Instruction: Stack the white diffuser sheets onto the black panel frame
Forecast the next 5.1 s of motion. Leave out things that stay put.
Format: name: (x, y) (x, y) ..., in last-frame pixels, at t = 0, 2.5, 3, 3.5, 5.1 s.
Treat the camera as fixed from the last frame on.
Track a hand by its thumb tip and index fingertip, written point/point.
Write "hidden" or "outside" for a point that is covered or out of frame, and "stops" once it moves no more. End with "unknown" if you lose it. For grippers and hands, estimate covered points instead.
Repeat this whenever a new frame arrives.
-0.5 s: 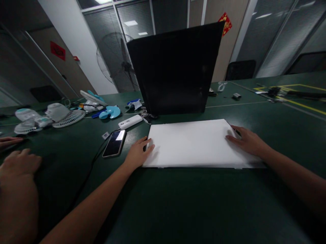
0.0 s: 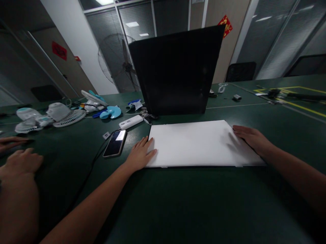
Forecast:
black panel frame: hidden (227, 191) (251, 203) (253, 177) (208, 147)
matte white diffuser sheet: (199, 144) (231, 161) (283, 174) (282, 149) (255, 114)
left hand: (156, 150)/(153, 139) (174, 171)/(180, 169) (215, 177)/(227, 172) (235, 166)/(249, 163) (170, 165)/(174, 146)

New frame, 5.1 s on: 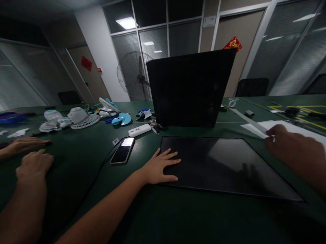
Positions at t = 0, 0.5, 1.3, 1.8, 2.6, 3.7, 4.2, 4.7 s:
black panel frame: (219, 165) (213, 184) (213, 184) (213, 184) hidden hidden hidden hidden
matte white diffuser sheet: (273, 134) (213, 156) (210, 159) (210, 159) hidden hidden hidden hidden
translucent white diffuser sheet: hidden (304, 145) (322, 153) (318, 154) (239, 141) (211, 160) stops
glossy white sheet: hidden hidden hidden hidden (317, 150) (317, 150) (325, 154) outside
left hand: (178, 182)/(182, 160) (169, 161)/(166, 146) (167, 162)/(166, 149) (164, 163)/(167, 153) (164, 160)/(167, 153) stops
right hand: (260, 139)/(263, 138) (215, 179)/(204, 171) (277, 149)/(285, 150) (270, 148)/(279, 150) (251, 153)/(245, 144) (281, 149)/(297, 146) (282, 152)/(291, 155) (284, 150)/(284, 149)

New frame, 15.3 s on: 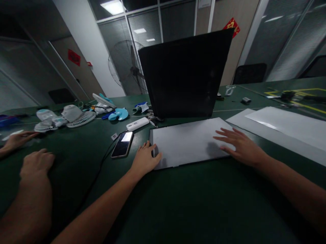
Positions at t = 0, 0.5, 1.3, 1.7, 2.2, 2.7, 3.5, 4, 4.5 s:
translucent white diffuser sheet: (270, 134) (270, 134) (272, 133) (259, 120) (214, 145) (206, 146) (201, 144) stops
glossy white sheet: (293, 125) (293, 125) (293, 125) (293, 125) (293, 125) (293, 125) (286, 129) hidden hidden
frosted white diffuser sheet: (194, 142) (195, 143) (202, 145) (202, 145) (202, 145) hidden hidden hidden hidden
left hand: (161, 153)/(155, 145) (153, 151)/(152, 142) (155, 150)/(153, 141) (155, 151)/(154, 142) (156, 149)/(154, 143) (163, 153)/(161, 144) (155, 153)/(159, 144) stops
right hand: (219, 148)/(213, 138) (234, 136)/(236, 134) (259, 133)/(260, 139) (264, 125)/(269, 129) (204, 168)/(196, 162) (212, 167)/(195, 165) (267, 132)/(275, 133) unknown

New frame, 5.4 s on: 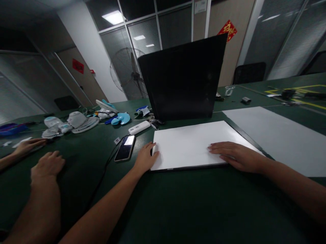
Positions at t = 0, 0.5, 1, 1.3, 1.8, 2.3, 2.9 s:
matte white diffuser sheet: (278, 134) (278, 129) (266, 119) (259, 112) (212, 143) (208, 147) (198, 144)
right hand: (223, 156)/(211, 150) (252, 134)/(266, 137) unknown

